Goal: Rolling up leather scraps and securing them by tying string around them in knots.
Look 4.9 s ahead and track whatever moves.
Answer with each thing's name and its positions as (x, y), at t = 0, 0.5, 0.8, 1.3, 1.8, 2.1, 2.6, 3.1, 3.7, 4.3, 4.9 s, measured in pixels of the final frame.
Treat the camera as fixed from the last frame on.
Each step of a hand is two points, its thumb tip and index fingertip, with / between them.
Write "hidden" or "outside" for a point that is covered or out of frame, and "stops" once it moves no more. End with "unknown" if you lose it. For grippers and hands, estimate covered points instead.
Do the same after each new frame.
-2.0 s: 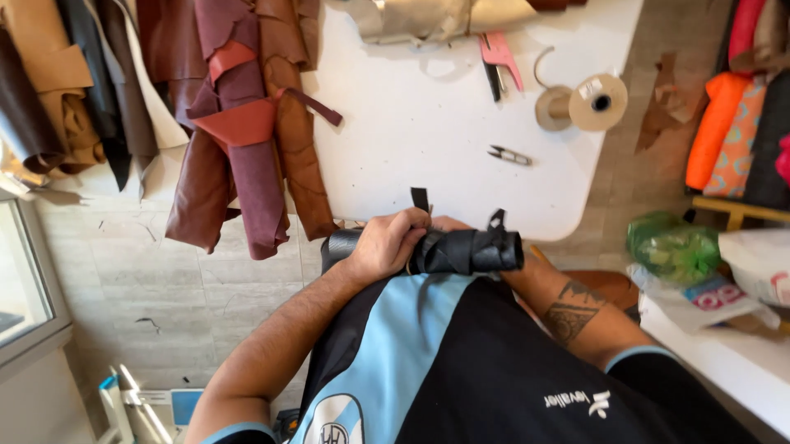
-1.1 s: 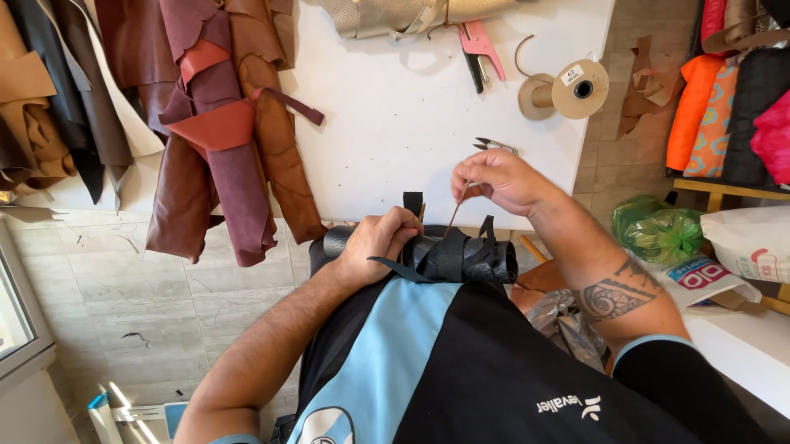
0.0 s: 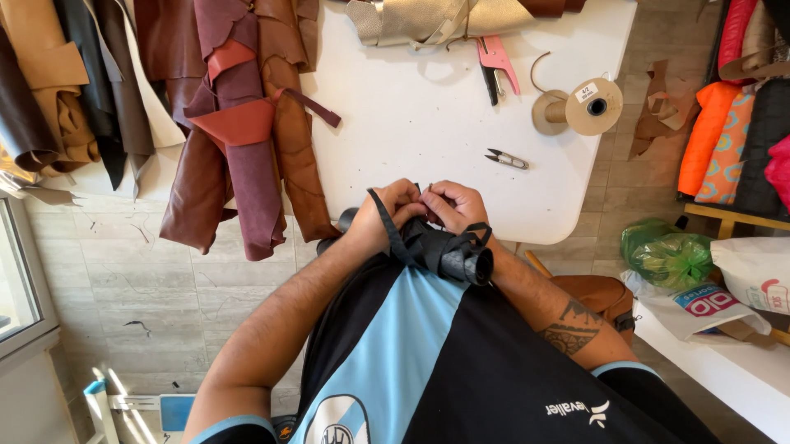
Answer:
black leather roll: (422, 244) (417, 251) (418, 246) (421, 244) (420, 243) (419, 232) (408, 198) (398, 158) (393, 160) (392, 151) (394, 153)
piece of tan string: hidden hidden hidden hidden (421, 210) (414, 214) (409, 193) (417, 173) (409, 175) (402, 176) (401, 181)
left hand: (429, 209)/(417, 203) (413, 214)/(405, 211) (415, 211)/(410, 210) (413, 209)/(410, 208) (411, 211)/(407, 211) (393, 208)/(388, 216) (383, 184)/(372, 190) (412, 177)/(408, 175) (414, 173)/(410, 174) (401, 179)/(395, 174) (401, 183)/(392, 180)
right hand: (423, 195)/(421, 204) (417, 196)/(423, 192) (419, 198)/(417, 198) (426, 212)/(422, 207) (438, 196)/(435, 201) (450, 188)/(449, 189) (442, 168)/(439, 170) (424, 168)/(417, 168) (412, 185)/(411, 168) (407, 171)/(405, 168) (403, 179)/(402, 179)

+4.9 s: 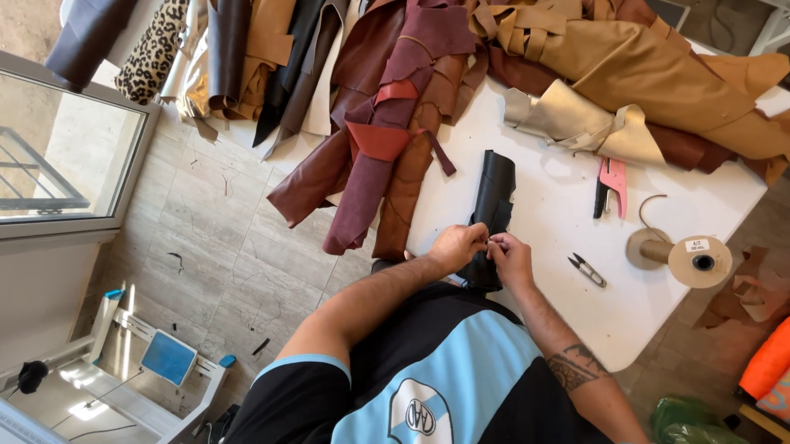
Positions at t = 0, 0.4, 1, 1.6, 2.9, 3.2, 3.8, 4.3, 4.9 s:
left hand: (487, 246)/(481, 240) (499, 248)/(493, 239) (483, 251)/(490, 236) (479, 255)/(487, 243) (485, 251)/(481, 253) (487, 253)/(481, 257) (477, 256)/(472, 257) (480, 260)/(476, 259) (483, 259)/(479, 263)
right hand: (489, 243)/(487, 243) (490, 250)/(488, 249) (490, 242)/(485, 250) (487, 247)/(485, 248) (484, 255)/(489, 253) (494, 253)/(501, 250) (480, 263)/(480, 250) (483, 259)/(482, 258) (488, 267)/(481, 263)

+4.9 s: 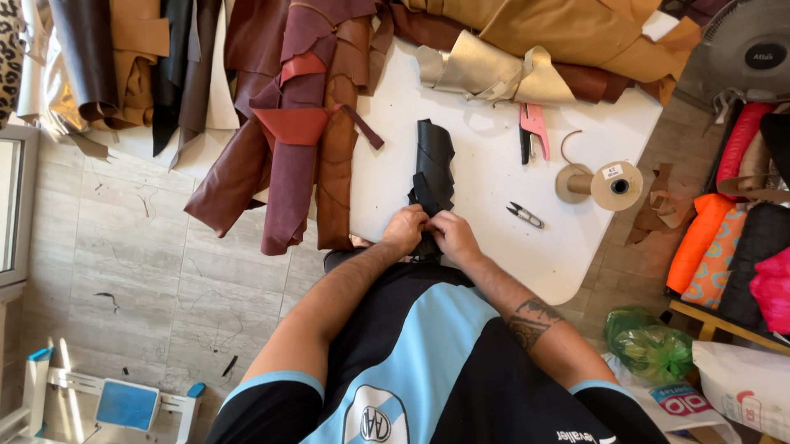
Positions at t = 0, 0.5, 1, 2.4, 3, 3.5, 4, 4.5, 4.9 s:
black leather roll: (431, 189) (431, 188) (457, 177) outside hidden hidden hidden hidden hidden
left hand: (429, 221)/(426, 226) (422, 224)/(419, 218) (448, 237)/(447, 205) unknown
right hand: (434, 229)/(427, 226) (448, 222)/(449, 219) (442, 199)/(466, 183) outside outside (682, 318)/(667, 313) (519, 332)/(509, 324) (434, 304)/(434, 297) (359, 315)/(359, 303)

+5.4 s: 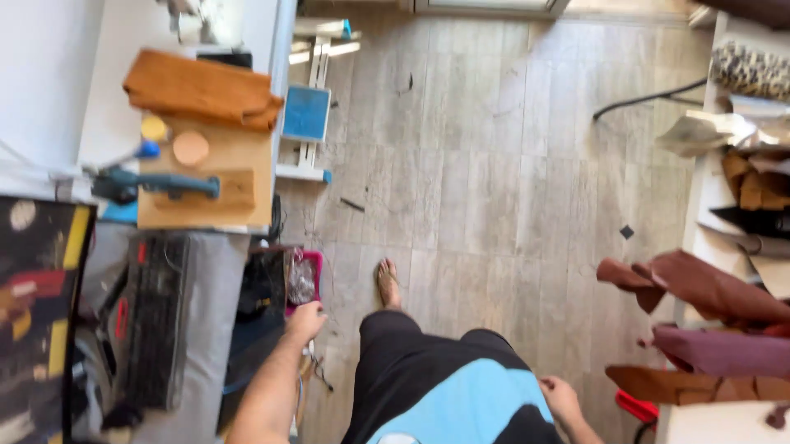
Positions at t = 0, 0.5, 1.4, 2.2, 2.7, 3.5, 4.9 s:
left hand: (325, 310)/(321, 304) (266, 85)/(262, 76) (228, 54)/(231, 36) (293, 65)/(295, 66) (312, 102)/(314, 99) (473, 82)/(470, 87) outside
right hand: (536, 377)/(535, 378) (488, 300)/(488, 299) (433, 55)/(436, 54) (435, 65)/(439, 69) (451, 81)/(454, 86) (589, 212)/(587, 215) outside

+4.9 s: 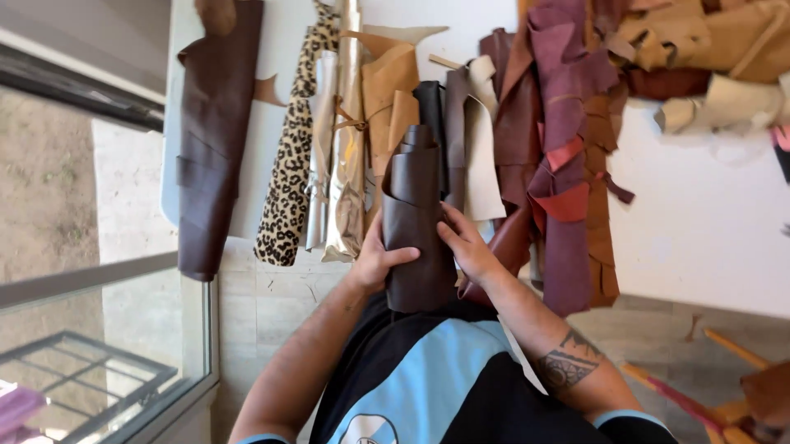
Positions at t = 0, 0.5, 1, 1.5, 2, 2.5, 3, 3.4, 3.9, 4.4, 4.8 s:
dark brown leather roll: (416, 222) (419, 225) (461, 227) (626, 349) (707, 291) (760, 258) (717, 234) (728, 240) stops
left hand: (422, 253)/(401, 201) (402, 230)/(401, 186) (466, 253)/(457, 197) (632, 333)/(636, 290) (716, 319)/(690, 269) (767, 277)/(747, 239) (720, 257)/(705, 215) outside (771, 235)/(775, 244) (761, 213)/(760, 235) outside/(783, 239)
right hand: (439, 222)/(439, 199) (450, 237)/(468, 230) (483, 255)/(487, 245) (586, 367)/(609, 345) (674, 329)/(702, 307) outside outside outside outside outside outside

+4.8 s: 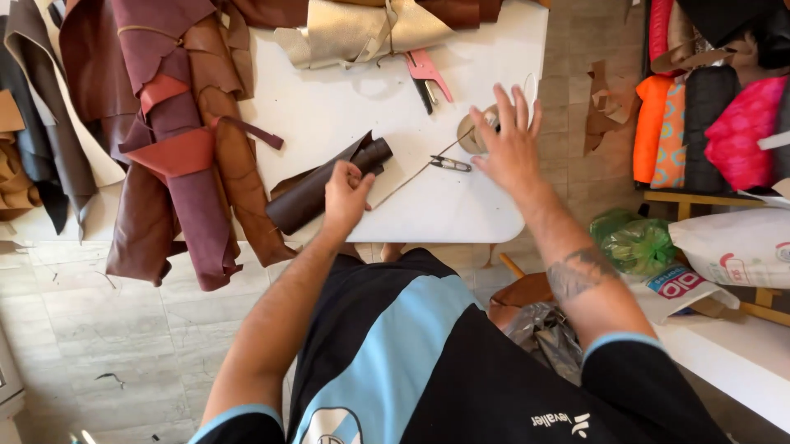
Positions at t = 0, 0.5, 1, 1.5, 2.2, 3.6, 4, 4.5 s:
dark brown leather roll: (323, 187) (323, 187) (323, 187) (323, 187) (323, 187) (351, 191) (359, 188) (344, 165)
metal thread snips: (451, 164) (452, 176) (461, 184) (445, 172) stops
piece of tan string: (397, 189) (414, 180) (376, 223) (373, 224) (340, 183) (353, 193) (358, 205) (364, 198)
left hand: (371, 178)/(360, 178) (402, 199)/(400, 187) (430, 171)/(427, 171) (417, 180)/(414, 180) (317, 140)/(313, 139) (354, 204)/(345, 171) (366, 217)/(356, 177) (366, 201)/(335, 154)
right hand: (475, 160)/(471, 121) (458, 189)/(458, 175) (465, 172)/(452, 184) (438, 165)/(440, 168) (367, 226)/(360, 233) (372, 186)/(370, 187) (383, 176)/(384, 176) (401, 199)/(402, 204)

